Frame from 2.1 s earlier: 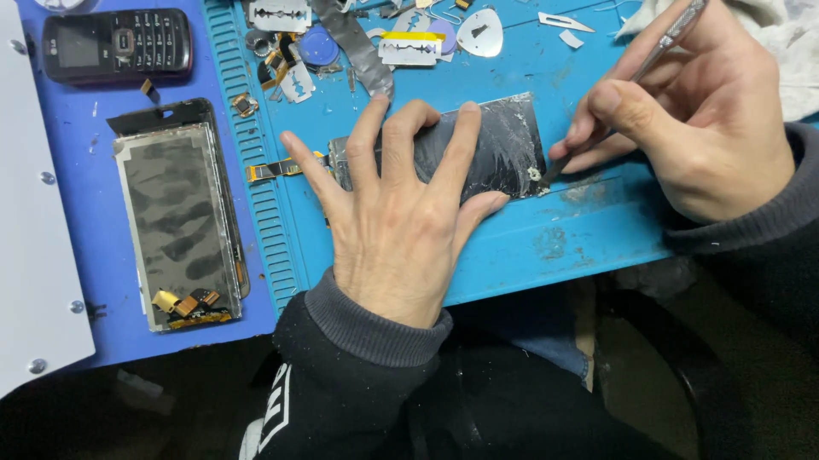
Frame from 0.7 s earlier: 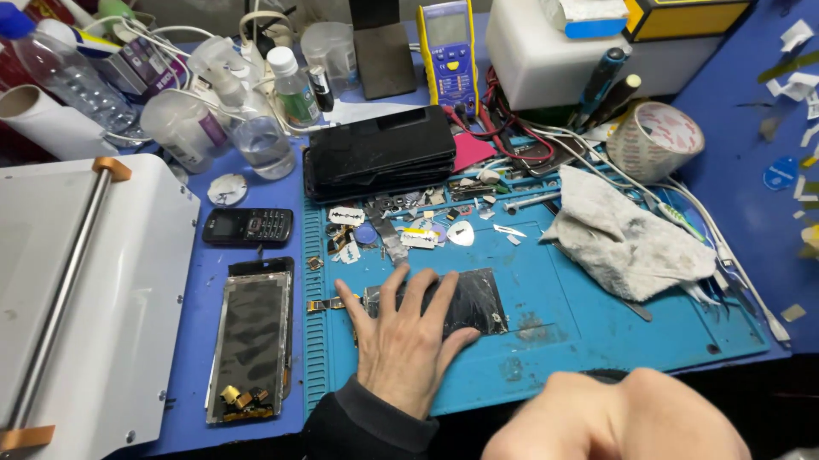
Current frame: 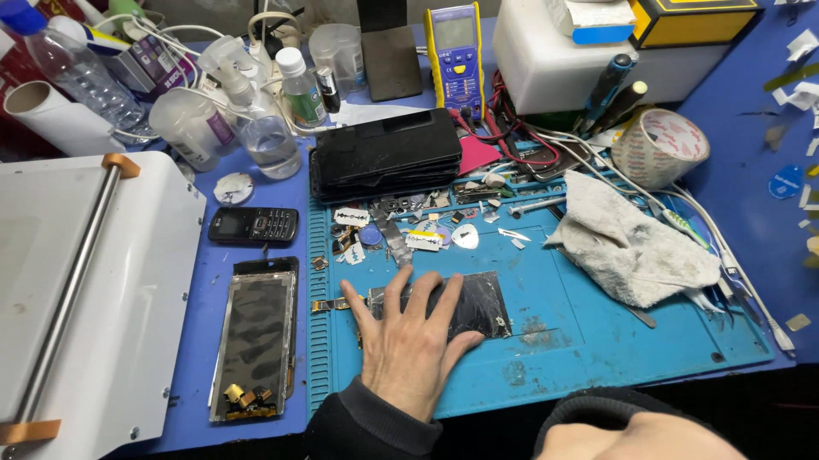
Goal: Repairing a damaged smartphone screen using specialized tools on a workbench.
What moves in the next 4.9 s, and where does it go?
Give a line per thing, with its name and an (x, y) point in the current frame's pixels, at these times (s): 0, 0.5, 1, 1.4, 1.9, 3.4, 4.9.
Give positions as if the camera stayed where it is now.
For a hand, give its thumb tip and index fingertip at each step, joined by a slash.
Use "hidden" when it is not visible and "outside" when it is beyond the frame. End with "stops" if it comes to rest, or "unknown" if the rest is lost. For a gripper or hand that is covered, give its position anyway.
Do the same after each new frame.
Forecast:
slim metal scraper tool: hidden (713, 319) (616, 246) (607, 261) (629, 256) (577, 261) (567, 268)
left hand: (483, 340)/(457, 280) (488, 341)/(463, 283) (492, 357)/(469, 290) (488, 345)/(460, 287) (498, 349)/(474, 284) (491, 362)/(461, 295) (490, 361)/(461, 293)
right hand: (624, 427)/(619, 410) (744, 335)/(659, 337) (614, 241)/(583, 251) (575, 274)/(585, 264) (580, 270)/(600, 257) (547, 270)/(567, 257) (540, 273)/(559, 258)

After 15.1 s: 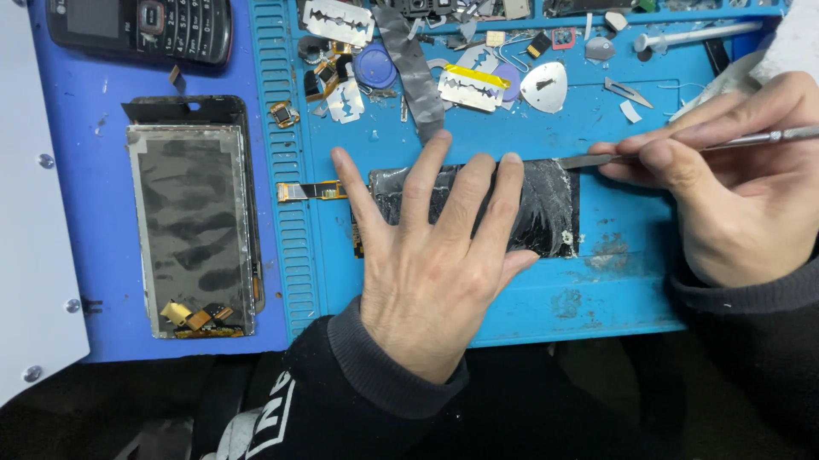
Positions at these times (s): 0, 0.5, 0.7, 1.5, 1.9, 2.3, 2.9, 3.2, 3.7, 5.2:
slim metal scraper tool: (714, 146) (717, 146) (714, 149) (711, 143) (710, 145) (710, 145) (708, 147) (710, 144) (740, 128) (711, 129)
right hand: (657, 138)/(712, 123) (664, 133)/(714, 124) (650, 144)/(714, 127) (653, 136)/(705, 123) (653, 137)/(706, 125) (653, 137)/(699, 124) (652, 139)/(703, 127) (652, 139)/(707, 125) (714, 115)/(713, 107) (661, 119)/(665, 123)

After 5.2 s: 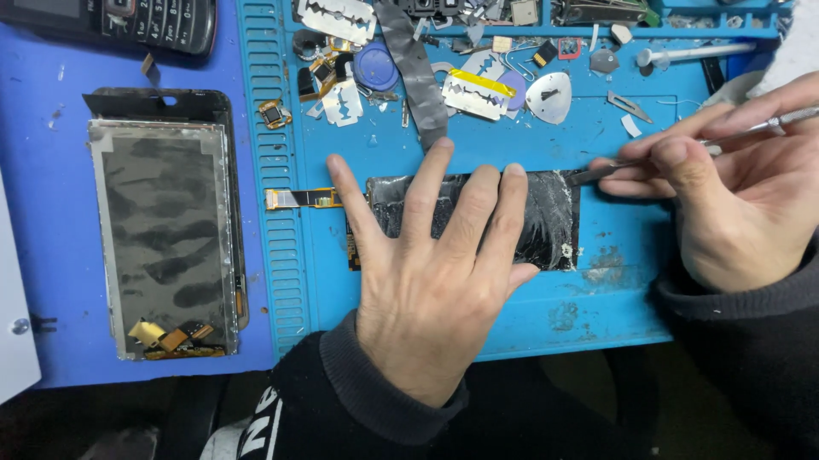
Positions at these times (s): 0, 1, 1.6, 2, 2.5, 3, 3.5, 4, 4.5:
right hand: (666, 133)/(667, 136) (682, 128)/(681, 135) (669, 130)/(668, 142) (678, 131)/(687, 129) (662, 135)/(668, 139) (667, 133)/(675, 133) (659, 135)/(666, 140) (665, 131)/(679, 128) (661, 131)/(675, 136)

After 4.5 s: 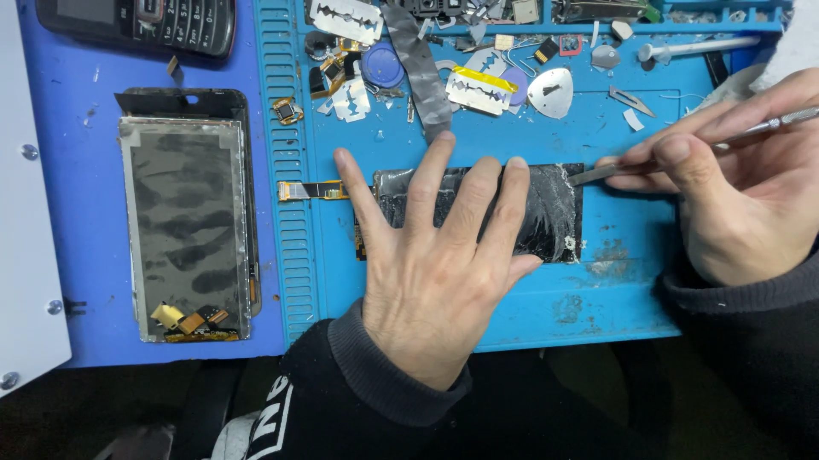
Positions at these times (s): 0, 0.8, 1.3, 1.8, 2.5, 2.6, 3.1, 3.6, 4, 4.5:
right hand: (669, 127)/(683, 132) (670, 128)/(697, 116) (670, 131)/(699, 123) (668, 129)/(700, 114) (663, 131)/(674, 136) (667, 130)/(672, 139) (675, 129)/(682, 138) (666, 132)/(676, 136) stops

